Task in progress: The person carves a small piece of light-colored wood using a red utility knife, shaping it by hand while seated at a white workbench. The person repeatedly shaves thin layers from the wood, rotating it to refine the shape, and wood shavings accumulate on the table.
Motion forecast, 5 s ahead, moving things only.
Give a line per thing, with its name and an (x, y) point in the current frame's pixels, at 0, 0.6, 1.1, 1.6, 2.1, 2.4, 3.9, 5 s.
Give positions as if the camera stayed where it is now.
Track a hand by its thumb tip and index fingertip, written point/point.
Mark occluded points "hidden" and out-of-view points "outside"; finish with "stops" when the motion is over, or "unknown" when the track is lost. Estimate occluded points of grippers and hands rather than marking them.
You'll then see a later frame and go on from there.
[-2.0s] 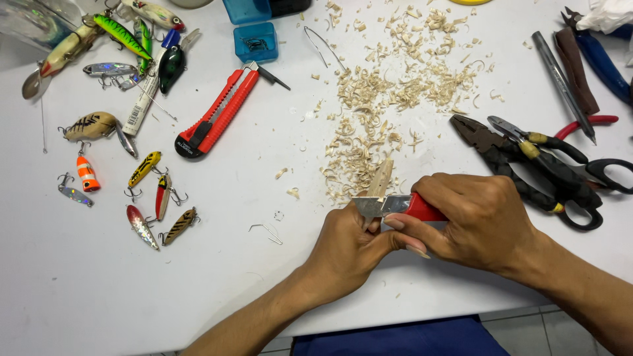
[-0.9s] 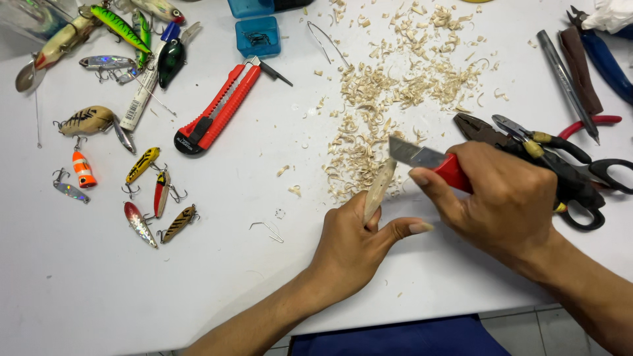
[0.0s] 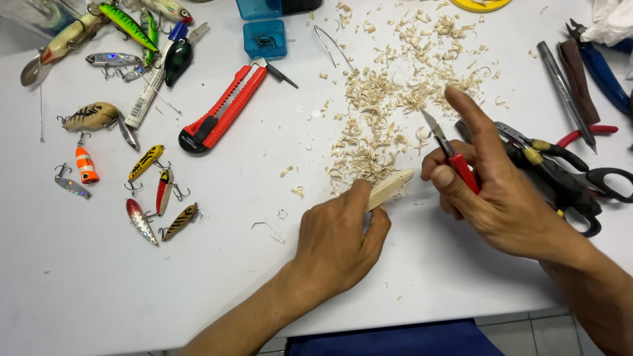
red utility knife with extended blade: (462, 170) (461, 172) (462, 164) (462, 162) (458, 166) (460, 165) (429, 214) (426, 221)
small light-colored wood piece: (387, 190) (381, 189) (383, 183) (398, 180) (397, 182) (399, 182) (382, 194) (383, 196)
left hand: (375, 209)/(363, 206) (356, 196)/(349, 213) (355, 169)/(368, 188) (386, 201)/(391, 194) (390, 201)/(399, 191) (390, 201)/(405, 206) (426, 260)/(395, 229) (421, 252)/(398, 239)
right hand: (437, 172)/(448, 89) (424, 174)/(402, 159) (415, 171)/(408, 174) (424, 159)/(405, 164) (414, 170)/(405, 169) (415, 170)/(409, 171) (407, 228)/(415, 209) (401, 233)/(421, 218)

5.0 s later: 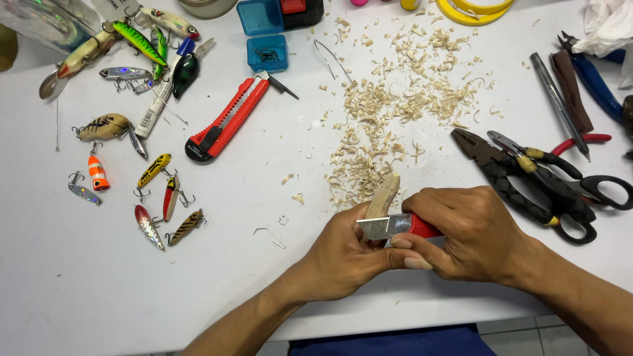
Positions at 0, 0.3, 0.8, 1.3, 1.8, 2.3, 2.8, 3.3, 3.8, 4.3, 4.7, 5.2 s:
red utility knife with extended blade: (423, 226) (424, 226) (423, 224) (421, 218) (420, 211) (453, 185) (447, 167) (429, 221) (421, 227) (422, 230) (422, 228) (422, 215)
left hand: (417, 257)/(395, 244) (412, 252)/(398, 244) (414, 249)/(376, 246) (413, 238)/(359, 249) (410, 228)/(357, 238) (419, 240)/(355, 238) (418, 245)/(351, 239) (423, 274)/(369, 249) (427, 269)/(372, 250) (426, 269)/(380, 252) (421, 262)/(378, 258) (421, 243)/(353, 248)
right hand: (398, 239)/(418, 224) (395, 238)/(425, 228) (390, 232)/(425, 225) (386, 233)/(424, 219) (386, 218)/(431, 218) (424, 185)/(449, 185) (442, 170)/(425, 125) (404, 238)/(419, 217) (393, 243)/(422, 226) (394, 246)/(425, 229) (388, 242)/(433, 234) (387, 219)/(429, 213)

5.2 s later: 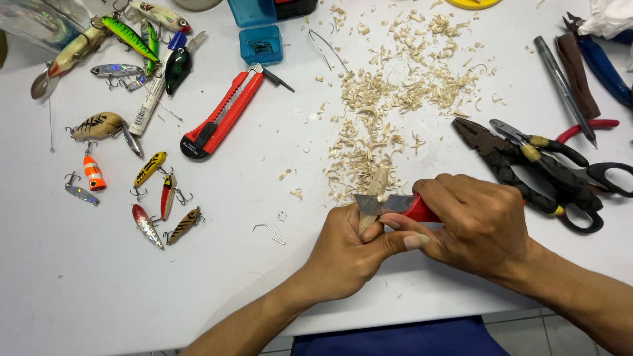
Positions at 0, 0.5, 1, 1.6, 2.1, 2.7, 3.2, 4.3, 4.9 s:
red utility knife with extended blade: (423, 209) (474, 157) (443, 201) (422, 222) (422, 219) (421, 206) (439, 185) (426, 217) (422, 209)
left hand: (422, 237)/(354, 244) (419, 231)/(352, 238) (426, 267)/(350, 238) (427, 261)/(377, 258) (425, 252)/(373, 254) (418, 231)/(348, 236) (413, 221)/(351, 235) (430, 256)/(391, 244) (421, 237)/(350, 241)
right hand: (387, 213)/(430, 207) (447, 157)/(451, 119) (422, 217)/(417, 191) (399, 238)/(414, 214) (395, 232)/(421, 218) (388, 212)/(429, 208) (402, 187)/(454, 196) (399, 234)/(433, 223) (386, 221)/(433, 213)

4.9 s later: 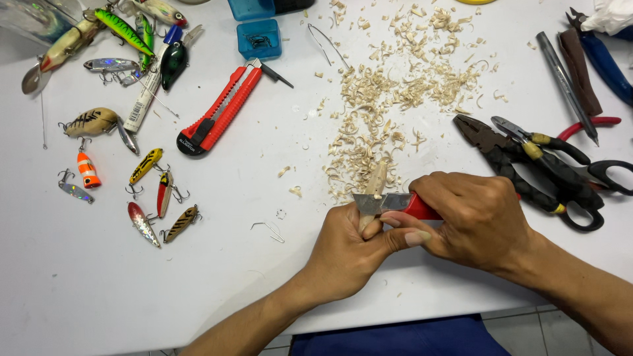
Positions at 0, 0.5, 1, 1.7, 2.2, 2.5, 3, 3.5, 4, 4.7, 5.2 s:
red utility knife with extended blade: (422, 207) (420, 202) (424, 204) (421, 205) (419, 203) (420, 202) (420, 202) (421, 199) (449, 178) (471, 163) (479, 147)
small light-colored wood piece: (373, 193) (371, 192) (374, 193) (374, 193) (371, 193) (372, 192) (370, 193) (369, 192) (362, 192) (380, 189) (394, 157)
left hand: (422, 234)/(350, 239) (416, 226)/(349, 234) (422, 234)/(349, 235) (423, 232)/(355, 235) (415, 224)/(352, 240) (415, 225)/(417, 233) (414, 223)/(397, 246) (412, 218)/(355, 237) (406, 208)/(344, 233) (376, 208)/(361, 213) (326, 155)/(345, 155)
right hand: (386, 218)/(433, 210) (386, 208)/(431, 204) (394, 210)/(432, 204) (388, 214)/(430, 208) (385, 207)/(427, 204) (384, 208)/(429, 206) (381, 207)/(431, 205) (383, 202)/(431, 201) (411, 173)/(463, 190) (429, 165)/(415, 147) (430, 146)/(425, 155)

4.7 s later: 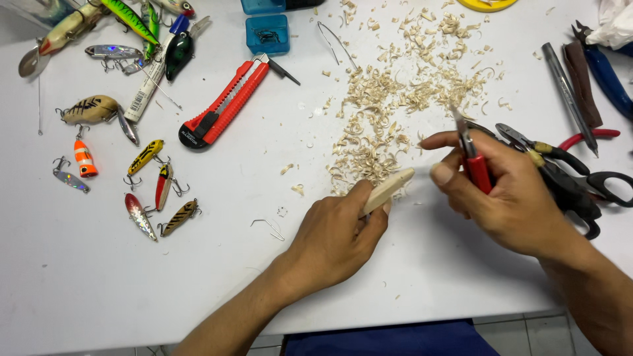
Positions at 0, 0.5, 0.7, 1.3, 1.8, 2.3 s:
red utility knife with extended blade: (478, 169) (486, 154) (488, 150) (479, 155) (486, 147) (474, 161)
small light-colored wood piece: (386, 192) (401, 160) (403, 146) (398, 162) (409, 144) (400, 199)
left hand: (381, 210)/(365, 215) (336, 155)/(353, 156) (331, 150)/(328, 123) (361, 172)/(358, 160) (321, 147)/(318, 135) (357, 168)/(366, 161)
right hand: (436, 170)/(422, 151) (438, 151)/(431, 159) (442, 146)/(431, 147) (436, 149)/(424, 155) (447, 141)/(432, 139) (429, 171)/(422, 176)

